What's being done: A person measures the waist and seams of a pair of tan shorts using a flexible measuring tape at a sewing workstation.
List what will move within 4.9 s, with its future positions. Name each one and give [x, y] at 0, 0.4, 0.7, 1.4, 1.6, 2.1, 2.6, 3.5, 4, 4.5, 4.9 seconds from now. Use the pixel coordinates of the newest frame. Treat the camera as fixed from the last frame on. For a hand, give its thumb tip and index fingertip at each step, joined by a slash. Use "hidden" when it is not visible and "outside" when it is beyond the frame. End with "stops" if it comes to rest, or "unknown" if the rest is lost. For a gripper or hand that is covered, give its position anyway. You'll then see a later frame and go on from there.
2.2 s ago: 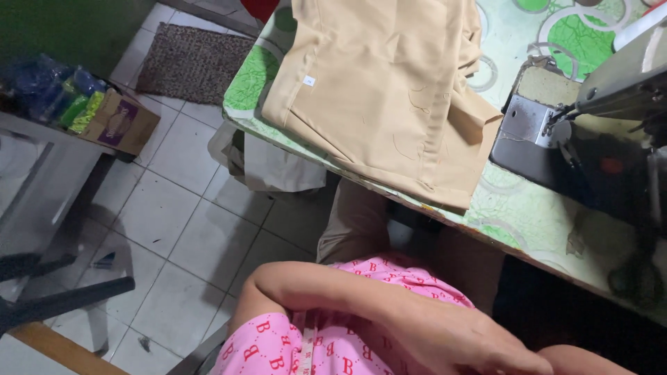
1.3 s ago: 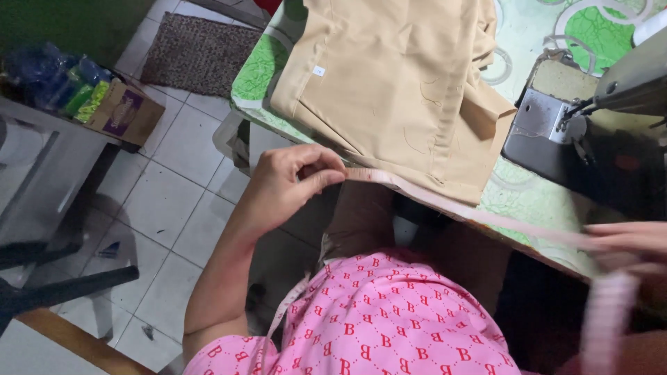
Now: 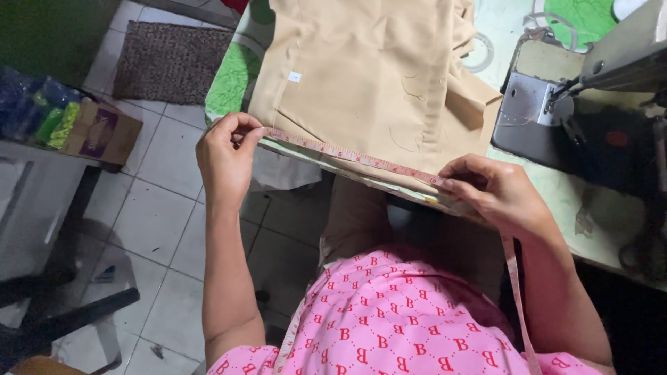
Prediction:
pink measuring tape: [352, 157] [355, 161] [346, 158] [351, 160] [351, 160] [349, 164] [355, 159] [363, 134] [361, 98] [364, 87] [366, 104]
left hand: [261, 131]/[259, 134] [260, 132]/[248, 121] [256, 129]/[247, 121] [252, 123]/[249, 124] [252, 123]/[249, 123] [251, 125]/[249, 125] [248, 122]/[247, 125] [290, 145]/[286, 131] [272, 92]/[270, 91] [277, 72]/[271, 70] [281, 92]/[272, 89]
right hand: [442, 187]/[442, 183] [441, 189]/[442, 187] [444, 189]/[441, 186] [453, 186]/[450, 181] [452, 186]/[449, 181] [450, 190]/[448, 185] [458, 161]/[454, 159] [454, 136]/[452, 138] [453, 110]/[455, 116] [450, 105]/[449, 108] [455, 114]/[463, 123]

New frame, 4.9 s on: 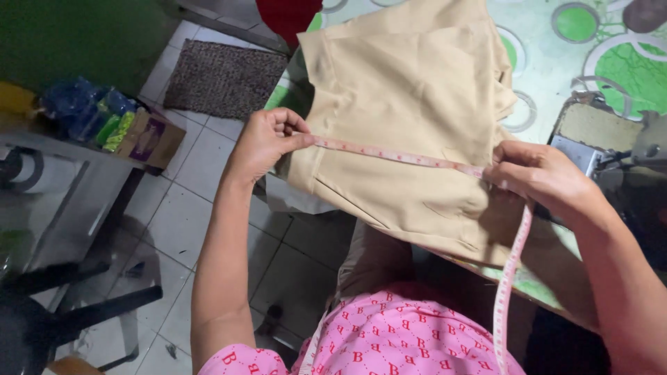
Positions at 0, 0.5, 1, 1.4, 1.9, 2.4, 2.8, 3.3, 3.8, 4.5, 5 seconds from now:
pink measuring tape: [398, 156] [398, 162] [399, 169] [402, 166] [412, 165] stops
left hand: [316, 138]/[308, 135] [315, 152]/[309, 147] stops
right hand: [489, 173]/[497, 184] [497, 182]/[498, 190] [500, 187]/[494, 186] [492, 185]/[491, 189] [504, 185]/[491, 180] [506, 189]/[501, 190] [509, 190]/[503, 192] [510, 191]/[503, 192] [505, 193]/[502, 193] stops

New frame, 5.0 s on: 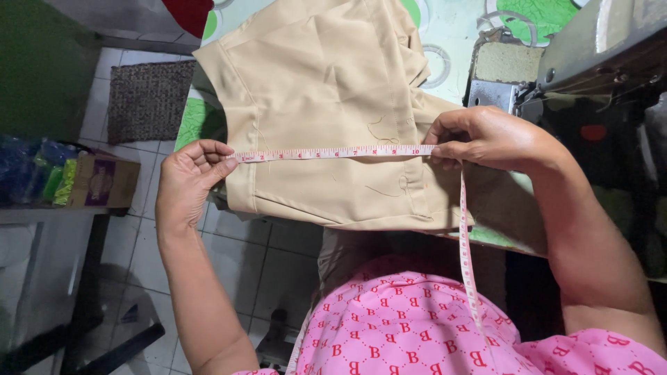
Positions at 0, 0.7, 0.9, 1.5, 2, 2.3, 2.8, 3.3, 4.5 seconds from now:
pink measuring tape: [335, 152] [334, 154] [330, 159] [321, 165] [330, 158] [336, 157] [384, 203] [433, 368] [433, 368]
left hand: [237, 162]/[230, 152] [236, 161]/[229, 152] [236, 161]/[229, 154] [236, 162]/[228, 154] [236, 161]/[227, 152] [236, 161]/[227, 150] [229, 166]/[217, 147] [239, 198]/[231, 202] [220, 210]/[199, 146]
right hand: [432, 154]/[429, 157] [434, 154]/[427, 155] [436, 155]/[429, 158] [435, 157]/[428, 161] [433, 157]/[427, 159] [429, 160]/[426, 161] [473, 237]/[469, 246] [455, 245]/[454, 214] [459, 196]/[450, 184]

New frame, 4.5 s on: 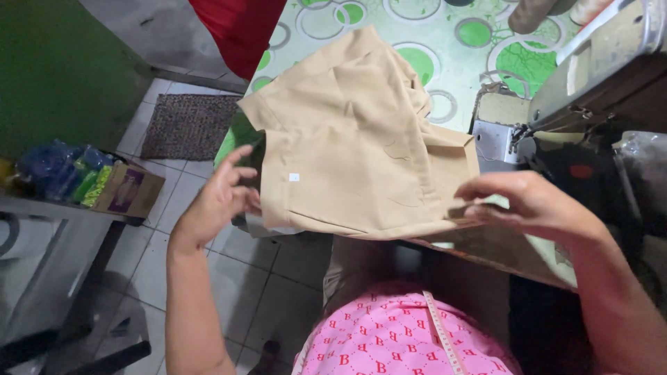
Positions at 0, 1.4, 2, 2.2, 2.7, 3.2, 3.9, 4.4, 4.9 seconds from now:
tan shorts: [354, 141] [349, 36] [373, 124] [378, 122] [372, 126] [380, 135] [382, 129] stops
pink measuring tape: [443, 333] [443, 333] [443, 333] [443, 333] [443, 333] [458, 350] [435, 249] [414, 221] [419, 218]
left hand: [258, 201]/[250, 147] [269, 93]/[235, 90] [307, 164]/[307, 158] [309, 158]/[308, 144] [324, 172]/[319, 166] [315, 199]/[295, 172] [385, 257]/[386, 268] [314, 214]/[313, 215] [306, 203]/[311, 201]
right hand: [469, 209]/[461, 200] [436, 78]/[447, 62] [474, 157]/[475, 157] [500, 126]/[498, 132] [471, 135]/[482, 130] [441, 299]/[439, 288] [485, 252]/[479, 238] [542, 234]/[528, 224] [529, 196]/[511, 196]

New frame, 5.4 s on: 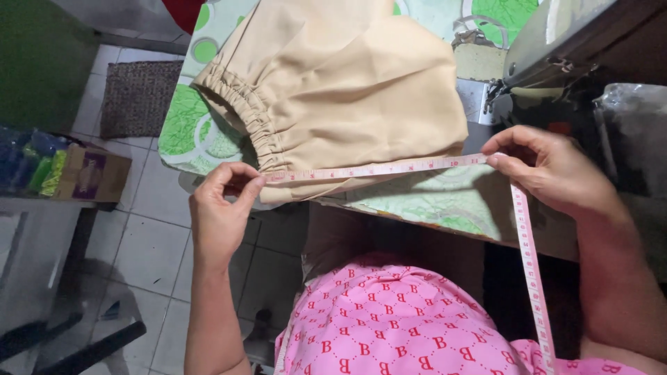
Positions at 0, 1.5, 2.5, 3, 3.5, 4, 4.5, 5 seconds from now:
tan shorts: [344, 89] [344, 89] [335, 100] stops
pink measuring tape: [375, 169] [374, 151] [361, 177] [356, 177] [350, 181] [364, 164] stops
left hand: [259, 177]/[256, 179] [258, 174]/[243, 161] [250, 179]/[229, 175] [260, 178]/[257, 173] stops
right hand: [490, 158]/[483, 154] [468, 153]/[456, 147] [455, 154]/[452, 152] [450, 178]/[452, 170] [440, 205]/[445, 196] [464, 167]/[462, 164] [461, 157]/[455, 150] [459, 158]/[452, 152]

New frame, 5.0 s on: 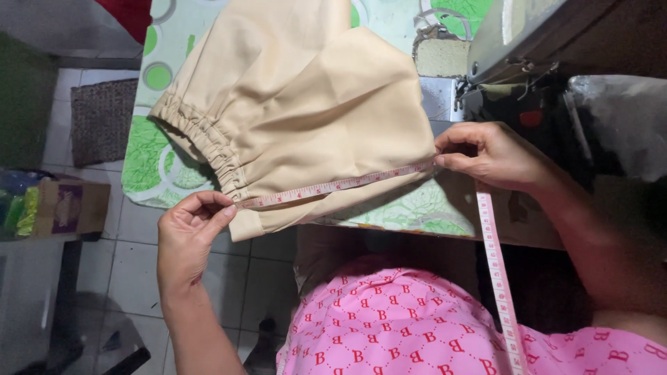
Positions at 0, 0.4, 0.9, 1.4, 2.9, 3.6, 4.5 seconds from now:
tan shorts: [302, 112] [302, 112] [302, 112] [302, 112] [194, 64] [255, 141] [291, 138]
pink measuring tape: [336, 185] [330, 195] [324, 215] [401, 366] stops
left hand: [236, 207]/[229, 200] [236, 214]/[230, 207] [242, 219]/[232, 211] [197, 171]/[188, 160] [141, 175]/[123, 142] [144, 246]/[198, 210] [203, 167]/[194, 166]
right hand: [440, 160]/[432, 154] [438, 165]/[438, 162] [456, 190]/[451, 189] [453, 172]/[442, 156] [373, 43]/[371, 38] [381, 109]/[376, 101] [404, 194]/[403, 182]

